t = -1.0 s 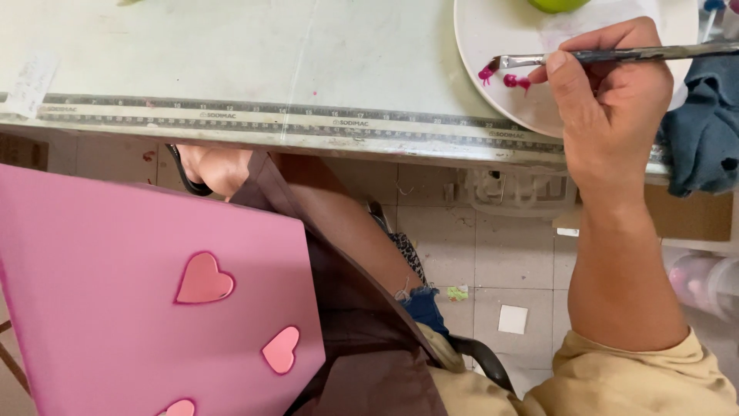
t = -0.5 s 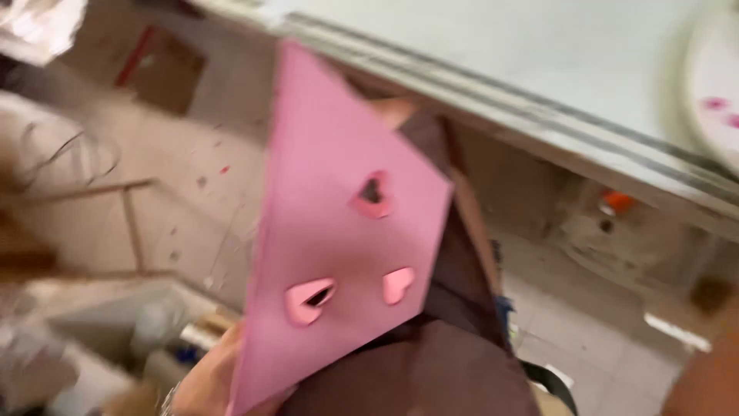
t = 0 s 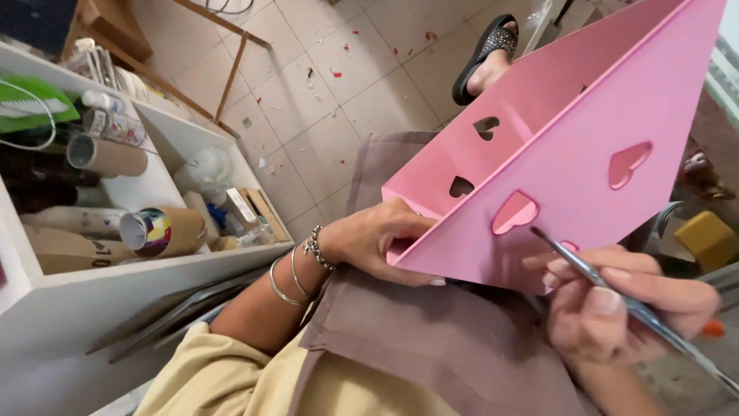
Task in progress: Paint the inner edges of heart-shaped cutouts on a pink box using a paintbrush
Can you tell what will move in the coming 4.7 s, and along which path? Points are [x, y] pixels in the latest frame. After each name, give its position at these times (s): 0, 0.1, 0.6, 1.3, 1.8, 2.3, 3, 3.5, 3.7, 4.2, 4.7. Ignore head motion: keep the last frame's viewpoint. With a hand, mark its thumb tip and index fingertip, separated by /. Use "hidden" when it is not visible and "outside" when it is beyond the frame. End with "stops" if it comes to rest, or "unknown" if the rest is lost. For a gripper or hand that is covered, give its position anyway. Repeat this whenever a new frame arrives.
pink box with heart cutouts: [560, 162] [549, 154] [531, 145] [525, 151] [529, 146] [531, 146] [512, 154] stops
paintbrush: [637, 310] [606, 305] [570, 269] [538, 292] [569, 276] [578, 271] [517, 297] [510, 306] [509, 307] [501, 311] [503, 309]
left hand: [438, 284]/[434, 259] [432, 281]/[443, 253] [430, 273]/[458, 239] [428, 274]/[458, 241] [429, 278]/[453, 246] [430, 278]/[459, 241] [427, 279]/[455, 248] [427, 279]/[453, 247] [428, 280]/[460, 243] [428, 280]/[454, 246] [428, 278]/[444, 252]
right hand: [604, 290]/[582, 279] [567, 276]/[590, 266] [541, 242]/[561, 235] [505, 270]/[521, 260] [532, 247]/[551, 240] [540, 243]/[562, 236] [496, 281]/[514, 271] [495, 290]/[512, 277] [488, 285]/[508, 280] [488, 289]/[498, 289] [481, 297]/[490, 281]

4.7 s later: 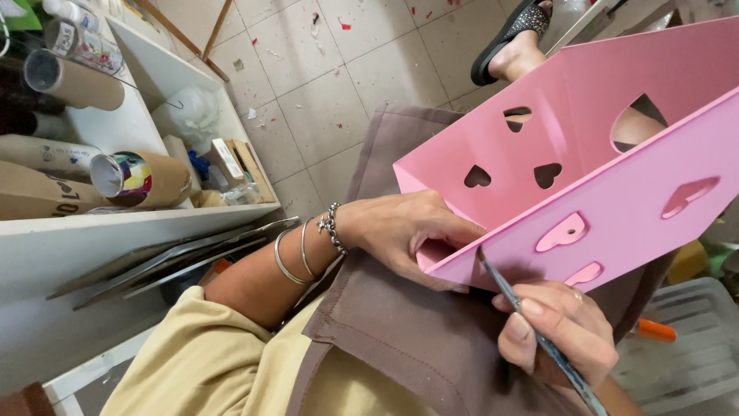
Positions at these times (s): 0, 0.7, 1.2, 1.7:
pink box with heart cutouts: [583, 171] [569, 170] stops
paintbrush: [540, 335] [502, 345] [499, 349] [496, 348]
left hand: [463, 292]/[481, 265] [453, 287]/[494, 256] stops
right hand: [516, 317]/[529, 303] [481, 335]/[496, 322] [474, 338]/[489, 326] [477, 328]/[491, 324]

